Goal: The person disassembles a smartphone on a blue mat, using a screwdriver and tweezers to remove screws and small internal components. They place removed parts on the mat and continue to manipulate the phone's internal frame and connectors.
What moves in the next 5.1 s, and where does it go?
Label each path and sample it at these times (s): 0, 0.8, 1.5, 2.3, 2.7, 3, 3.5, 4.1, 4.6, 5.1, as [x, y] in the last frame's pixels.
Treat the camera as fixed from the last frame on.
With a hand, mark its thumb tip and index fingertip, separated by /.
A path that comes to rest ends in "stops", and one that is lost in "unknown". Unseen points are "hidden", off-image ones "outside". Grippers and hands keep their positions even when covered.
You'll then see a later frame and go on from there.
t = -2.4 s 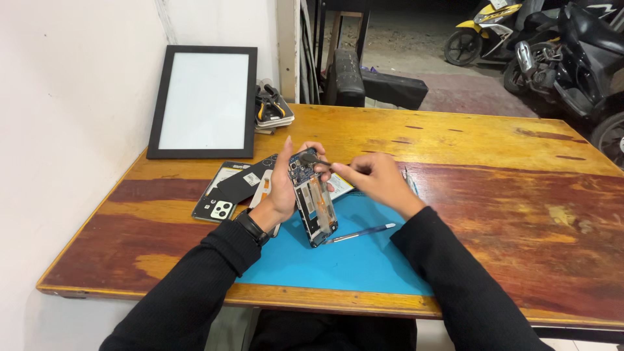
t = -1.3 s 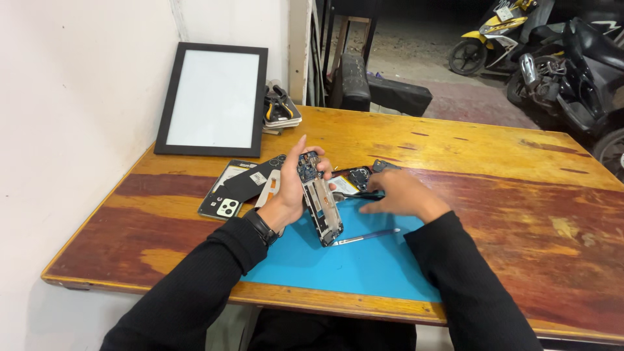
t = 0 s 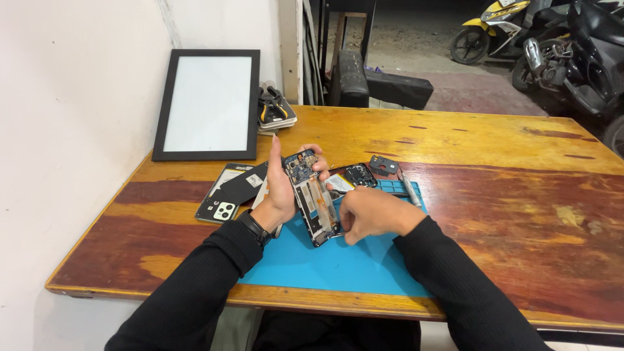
opened smartphone chassis: [313, 198] [295, 185] [307, 191] stops
blue-handled scalpel tool: [340, 235] [335, 216] [327, 198] [321, 203] [320, 203] [314, 202] [314, 201] [315, 191] stops
left hand: [271, 136]/[316, 152] [262, 139]/[287, 143] [288, 147]/[301, 154] [287, 149]/[298, 154] [290, 150]/[299, 154] [290, 149]/[299, 153] [289, 149]/[299, 153] [281, 143]/[298, 154] stops
right hand: [351, 240]/[352, 231] [349, 219]/[345, 220] [325, 201]/[323, 208] [320, 208]/[321, 211] [319, 204]/[321, 206] [317, 205]/[322, 213] [314, 204]/[322, 214] [317, 197]/[323, 202] [313, 199]/[317, 192] [310, 197]/[310, 192]

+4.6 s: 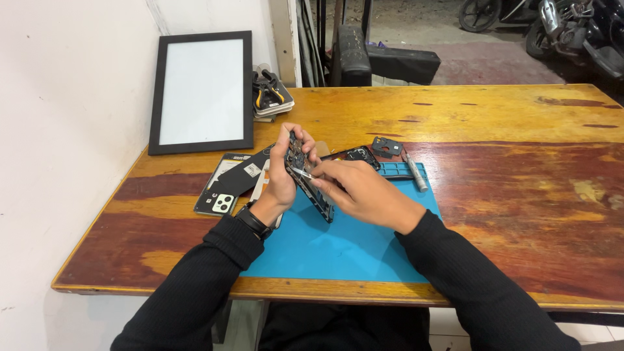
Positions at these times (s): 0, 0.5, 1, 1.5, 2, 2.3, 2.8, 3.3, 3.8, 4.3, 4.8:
blue-handled scalpel tool: [312, 177] [311, 177] [317, 181] [318, 181] [319, 180] [319, 178] [319, 178] [318, 177] [315, 173] [325, 169] [360, 155]
left hand: [282, 131]/[299, 142] [283, 132]/[297, 140] [282, 132]/[298, 142] [284, 134]/[298, 140] [282, 133]/[296, 142] [264, 136]/[294, 142] [267, 130]/[294, 141] [265, 128]/[293, 139] [269, 128]/[293, 140] [269, 128]/[294, 140] [279, 131]/[298, 134]
right hand: [314, 187]/[318, 179] [311, 185]/[311, 180] [309, 186]/[307, 183] [311, 185]/[309, 180] [311, 181]/[309, 182] [312, 181]/[309, 172] [311, 182]/[306, 166] [309, 182]/[305, 166] [313, 179]/[307, 160] [318, 171]/[317, 161] [349, 158]/[361, 157]

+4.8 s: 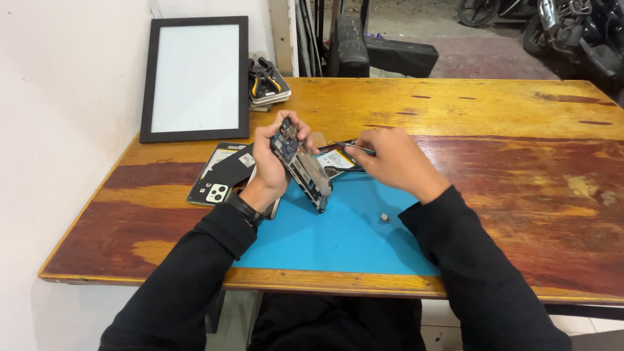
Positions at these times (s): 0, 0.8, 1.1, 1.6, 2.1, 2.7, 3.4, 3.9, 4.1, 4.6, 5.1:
opened smartphone chassis: [301, 166] [307, 161] [312, 162] [317, 162] [314, 165] [316, 166] [312, 170] [319, 175] [319, 175] [316, 175] [318, 157]
black cleaning brush: [357, 170] [357, 170] [357, 170] [357, 170] [357, 170] [357, 170] [367, 111] [353, 133] [351, 135] [331, 145] [346, 149]
blue-handled scalpel tool: [357, 147] [328, 196] [324, 196] [324, 201] [355, 194] [380, 199] stops
left hand: [275, 121]/[294, 125] [280, 114]/[310, 108] [283, 112]/[316, 109] [286, 113]/[326, 108] [320, 143]/[320, 113] [312, 143]/[322, 119] [290, 111]/[332, 125] [327, 152]/[330, 116] [325, 159]/[332, 119] [317, 158]/[333, 121] [319, 161]/[329, 111]
right hand: [346, 150]/[358, 150] [332, 205]/[318, 190] [332, 202]/[321, 195] [336, 202]/[329, 196] [364, 197]/[366, 196] [413, 165]/[418, 160] [384, 121]/[386, 115] [364, 128]/[379, 145] [362, 135]/[378, 148] [342, 144]/[355, 152] [342, 157]/[354, 155]

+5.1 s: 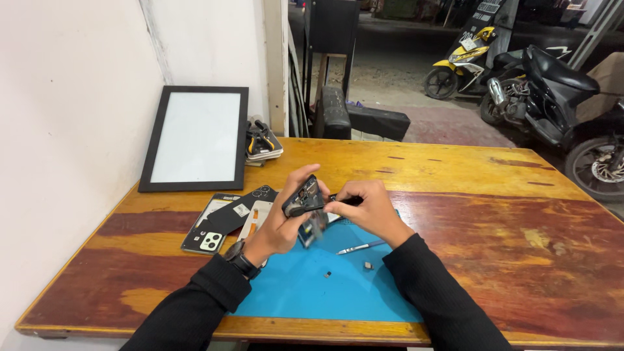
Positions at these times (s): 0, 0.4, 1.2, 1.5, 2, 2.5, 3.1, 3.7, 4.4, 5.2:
opened smartphone chassis: [307, 208] [315, 210] [317, 219] [315, 210] [316, 208] [318, 208] [314, 206] [302, 221] stops
black cleaning brush: [332, 201] [347, 202] [341, 207] [344, 198] [347, 199] [344, 204] [341, 195] [340, 183] [323, 201] [335, 193]
left hand: [308, 211]/[318, 167] [321, 221]/[330, 181] [323, 221]/[333, 184] [314, 221]/[332, 184] [311, 221]/[333, 185] [320, 219]/[336, 191] [312, 216]/[331, 183] [277, 174]/[315, 181] [275, 172]/[310, 182] [296, 183]/[312, 180]
right hand: [328, 208]/[339, 206] [339, 212]/[355, 199] [332, 218]/[346, 204] [334, 206]/[349, 199] [348, 198]/[359, 193] [350, 202]/[360, 195] [337, 202]/[359, 192] [337, 185]/[365, 194] [311, 211]/[337, 205] [332, 197]/[358, 196]

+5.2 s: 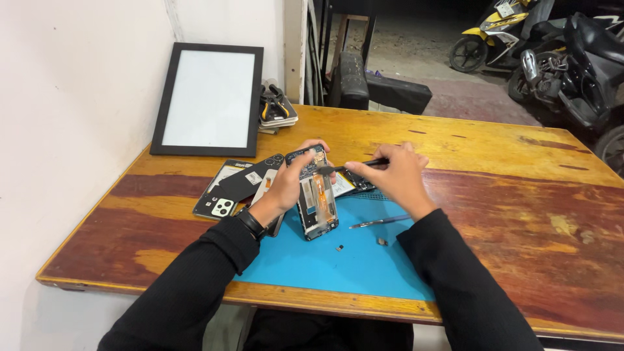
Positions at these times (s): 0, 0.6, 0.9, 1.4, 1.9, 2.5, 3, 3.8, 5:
opened smartphone chassis: [314, 193] [313, 192] [313, 193] [315, 192] [317, 192] [317, 192] [308, 199] [304, 200] [293, 226]
black cleaning brush: [351, 166] [343, 173] [353, 166] [353, 167] [386, 161] [363, 196] [356, 202] [356, 202] hidden
blue-handled scalpel tool: [379, 222] [379, 222] [379, 222] [379, 222] [379, 222] [379, 222] [379, 222] [376, 216] [349, 192]
left hand: [310, 153]/[326, 151] [307, 164]/[326, 147] [305, 163]/[324, 148] [306, 155]/[327, 147] [311, 156]/[332, 146] [309, 154]/[332, 149] [309, 159]/[336, 164] [306, 160]/[331, 167] [318, 179]/[328, 202]
right hand: [346, 170]/[373, 170] [330, 181]/[360, 187] [347, 169]/[374, 176] [351, 168]/[377, 172] [366, 162]/[388, 170] [374, 197]/[391, 194] [389, 227]/[383, 217] [373, 224]/[373, 214] [331, 206]/[340, 196]

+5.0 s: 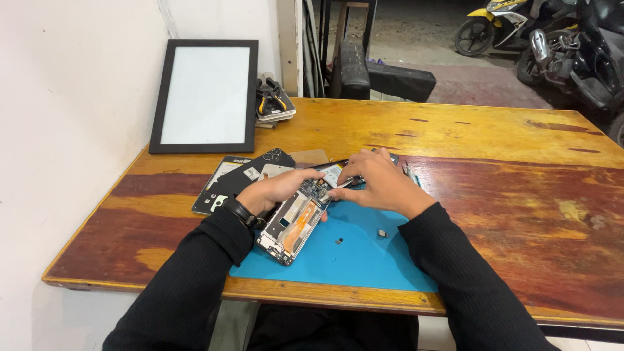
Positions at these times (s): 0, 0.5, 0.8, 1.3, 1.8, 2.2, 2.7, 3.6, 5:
blue-handled scalpel tool: [343, 185] [338, 188] [336, 188] [336, 189] [337, 189] [337, 190] [337, 192] [335, 195] [371, 184]
left hand: [319, 173]/[330, 195] [323, 173]/[331, 199] [323, 176]/[330, 200] [326, 178]/[331, 202] [325, 179]/[331, 202] [325, 179]/[331, 205] [325, 180]/[330, 204] [325, 179]/[330, 203] [333, 188]/[326, 184]
right hand: [332, 199]/[342, 188] [329, 199]/[341, 187] [330, 201]/[340, 189] [332, 200]/[342, 196] [333, 203]/[338, 194] [333, 203]/[337, 194] [333, 202]/[336, 196] [332, 201]/[336, 202] [368, 195]/[369, 184]

